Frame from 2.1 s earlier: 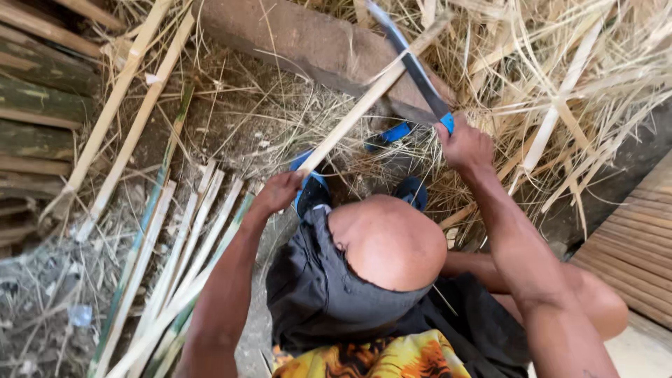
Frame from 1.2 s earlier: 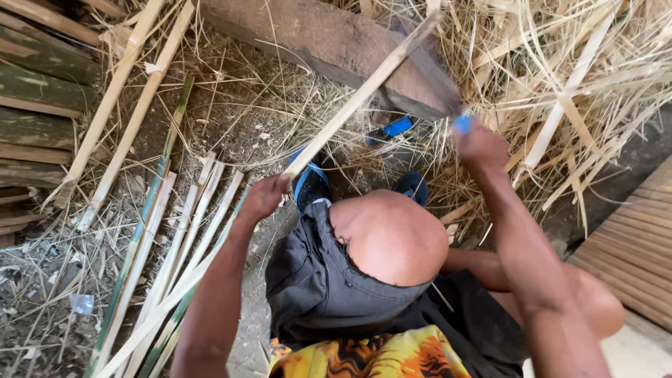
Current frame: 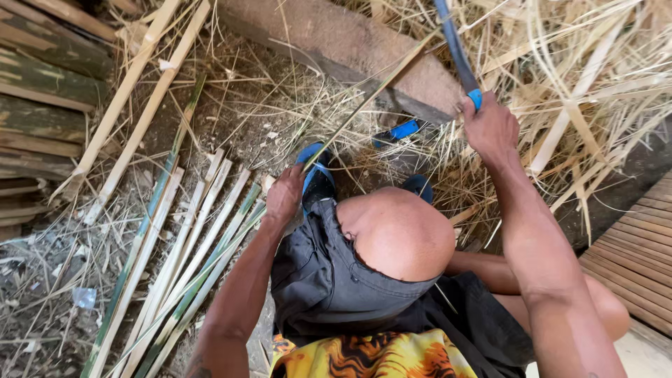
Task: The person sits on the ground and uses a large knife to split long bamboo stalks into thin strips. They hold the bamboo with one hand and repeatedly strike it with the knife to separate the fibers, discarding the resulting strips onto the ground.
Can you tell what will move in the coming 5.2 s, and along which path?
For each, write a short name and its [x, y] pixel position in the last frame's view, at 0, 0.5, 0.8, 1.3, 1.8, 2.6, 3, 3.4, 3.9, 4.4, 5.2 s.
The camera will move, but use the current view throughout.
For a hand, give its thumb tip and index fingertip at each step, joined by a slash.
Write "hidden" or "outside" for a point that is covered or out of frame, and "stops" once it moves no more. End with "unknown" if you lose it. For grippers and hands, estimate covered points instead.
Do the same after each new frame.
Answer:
large knife with blue handle: [461, 61] [497, 60] [353, 138] [430, 54] [399, 44] [377, 57] [333, 70] [271, 158] [256, 149] [243, 114] [331, 60]
green-backed bamboo strip: [288, 184] [284, 183] [284, 185] [270, 195] [238, 215] [243, 218] [199, 266] [181, 330] [200, 252] stops
green-backed bamboo strip: [153, 100] [153, 100] [153, 100] [153, 100] [153, 100] [153, 100] [153, 100] [153, 100] [153, 100] outside [37, 82]
left hand: [304, 174]/[300, 165] [297, 177]/[290, 177] [299, 175]/[296, 173] [334, 141]/[324, 116] [316, 132]/[303, 109] [309, 146]/[297, 123] [273, 167]/[260, 149] [236, 228]/[230, 222] [219, 182]/[205, 171] [176, 114]/[140, 98] [91, 76]/[82, 68]
right hand: [463, 99]/[480, 105] [489, 92]/[484, 106] [397, 165]/[414, 157] [446, 118]/[463, 114] [415, 102]/[428, 97] [405, 109]/[414, 101] [373, 117]/[382, 104] [319, 171]/[319, 155] [297, 170]/[303, 156] [276, 147]/[286, 137] [351, 123]/[363, 120]

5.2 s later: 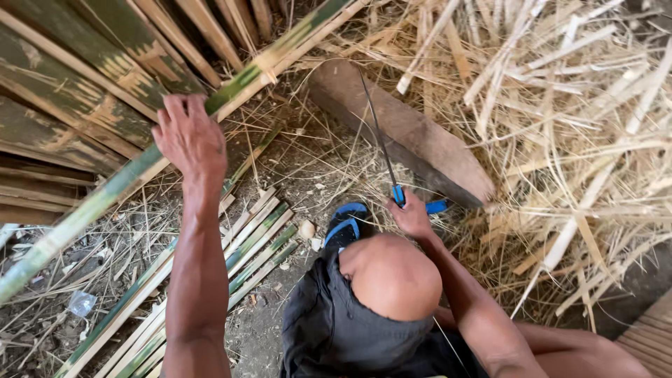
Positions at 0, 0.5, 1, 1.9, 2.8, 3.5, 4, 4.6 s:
large knife with blue handle: [383, 147] [443, 159] [424, 176] [370, 218] [418, 183] [447, 173] [456, 170] [418, 183]
green-backed bamboo strip: [200, 118] [358, 186] [381, 222] [412, 189] [407, 188] [411, 193] [397, 193] [377, 209]
left hand: [203, 111]/[200, 104] [319, 197]/[310, 206] [340, 222]/[333, 236] [353, 219]/[350, 231] [335, 229]/[328, 247] [339, 240]/[330, 235] [333, 241]/[319, 232] [356, 222]/[339, 208]
right hand: [386, 201]/[396, 201] [423, 215]/[429, 217] [417, 229]/[430, 231] [402, 253]/[417, 243] [443, 223]/[457, 229] [462, 215]/[479, 218] [465, 207]/[482, 210] [436, 223]/[450, 229]

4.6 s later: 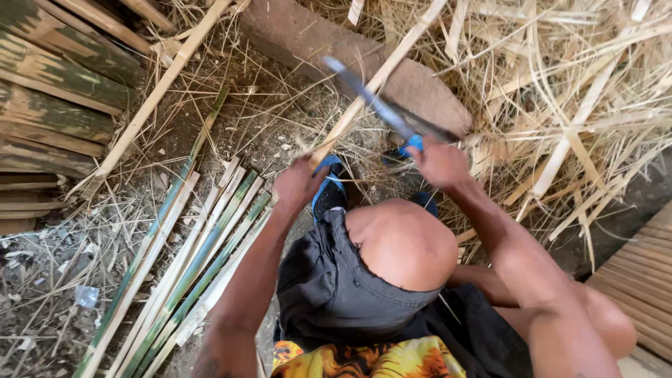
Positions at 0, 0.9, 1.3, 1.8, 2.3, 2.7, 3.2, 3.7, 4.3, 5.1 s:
large knife with blue handle: [382, 109] [371, 129] [343, 151] [372, 131] [371, 118] [384, 109] [362, 133] [371, 137] [391, 122] [415, 93]
green-backed bamboo strip: [326, 147] [319, 161] [319, 159] [313, 162] [302, 171] [295, 180] [295, 187] [292, 184] [288, 188] [300, 176]
left hand: [327, 169]/[307, 159] [321, 170]/[305, 165] [318, 176]/[303, 173] [322, 170]/[307, 168] [339, 145]/[323, 143] [327, 167]/[307, 162] [332, 168]/[321, 164] [313, 174]/[308, 159] [294, 193]/[286, 190] [361, 126]/[345, 125]
right hand: [410, 148]/[427, 150] [405, 157]/[419, 156] [383, 179]/[399, 168] [418, 142]/[435, 139] [410, 152]/[427, 148] [412, 152]/[429, 150] [409, 159]/[426, 156] [411, 157]/[431, 152] [439, 133]/[458, 132] [430, 143]/[444, 143]

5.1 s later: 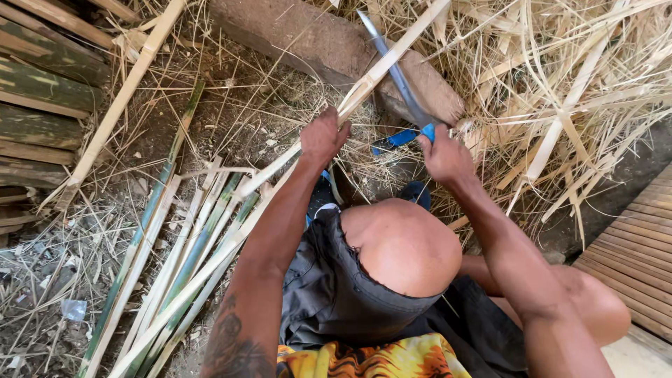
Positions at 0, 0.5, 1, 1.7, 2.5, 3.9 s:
large knife with blue handle: [402, 86] [363, 131] [425, 78] [406, 81] [346, 155] [438, 77]
green-backed bamboo strip: [289, 176] [292, 180] [299, 177] [306, 185] [296, 191] [319, 182]
left hand: [349, 122]/[333, 122] [311, 171]/[295, 164] [352, 150]/[326, 109] [320, 176]/[306, 167] [304, 193]/[290, 181] [351, 154]/[342, 149]
right hand: [420, 137]/[434, 136] [404, 157]/[419, 152] [444, 125]/[462, 127] [431, 124]/[450, 121] [437, 121]/[458, 118] [451, 121]/[466, 130]

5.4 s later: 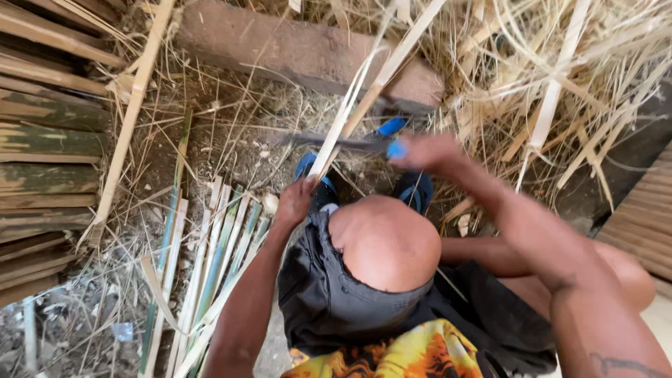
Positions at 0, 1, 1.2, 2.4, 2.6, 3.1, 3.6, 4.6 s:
large knife with blue handle: [352, 145] [423, 77] [457, 60] [354, 98] [365, 83] [359, 94] [316, 143] [323, 150]
green-backed bamboo strip: [307, 184] [298, 175] [297, 185] [299, 204] stops
long thin pale bamboo shaving: [342, 113] [330, 105] [332, 109] [310, 85] [264, 133] [285, 79] [224, 96] [286, 99]
left hand: [308, 180]/[308, 185] [299, 179]/[297, 177] [300, 178]/[305, 187] [294, 116]/[293, 113] [314, 45]/[303, 39] [239, 161]/[214, 142] [212, 176]/[189, 168] [299, 144]/[267, 151]
right hand: [397, 154]/[417, 149] [445, 118]/[461, 121] [465, 105]/[469, 118] [387, 145]/[395, 147] [388, 150]/[390, 156] [378, 149]/[376, 156] [353, 170]/[366, 172] [350, 170]/[341, 155]

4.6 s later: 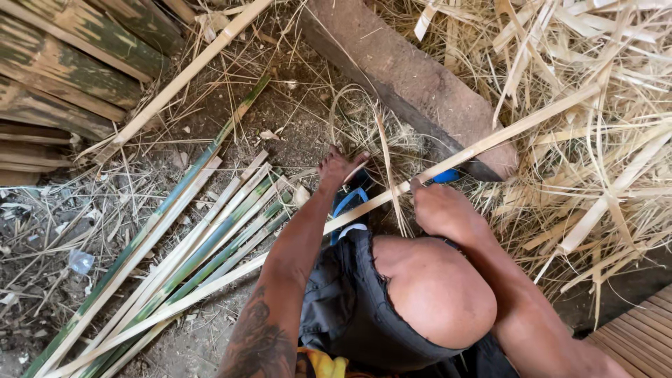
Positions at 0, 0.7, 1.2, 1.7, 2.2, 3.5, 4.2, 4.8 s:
large knife with blue handle: [404, 173] [372, 154] [538, 93] [548, 86] outside [538, 130] [524, 80] [553, 128]
green-backed bamboo strip: [341, 220] [341, 220] [341, 220] [341, 220] [341, 220] [341, 220] [366, 163] [402, 153]
long thin pale bamboo shaving: [370, 105] [322, 60] [467, 43] [584, 118] outside hidden hidden hidden
left hand: [366, 152]/[328, 144] [298, 108]/[299, 108] outside [530, 148]/[512, 95] [636, 60]/outside [598, 27]/[603, 17] [314, 206]/[316, 198] [389, 160]/[389, 132]
right hand: [426, 203]/[418, 185] [416, 186]/[403, 161] [512, 159]/[512, 143] [485, 171]/[497, 153] [575, 78]/[592, 62] [518, 199]/[533, 179] [533, 132]/[538, 100] [507, 184]/[514, 184]

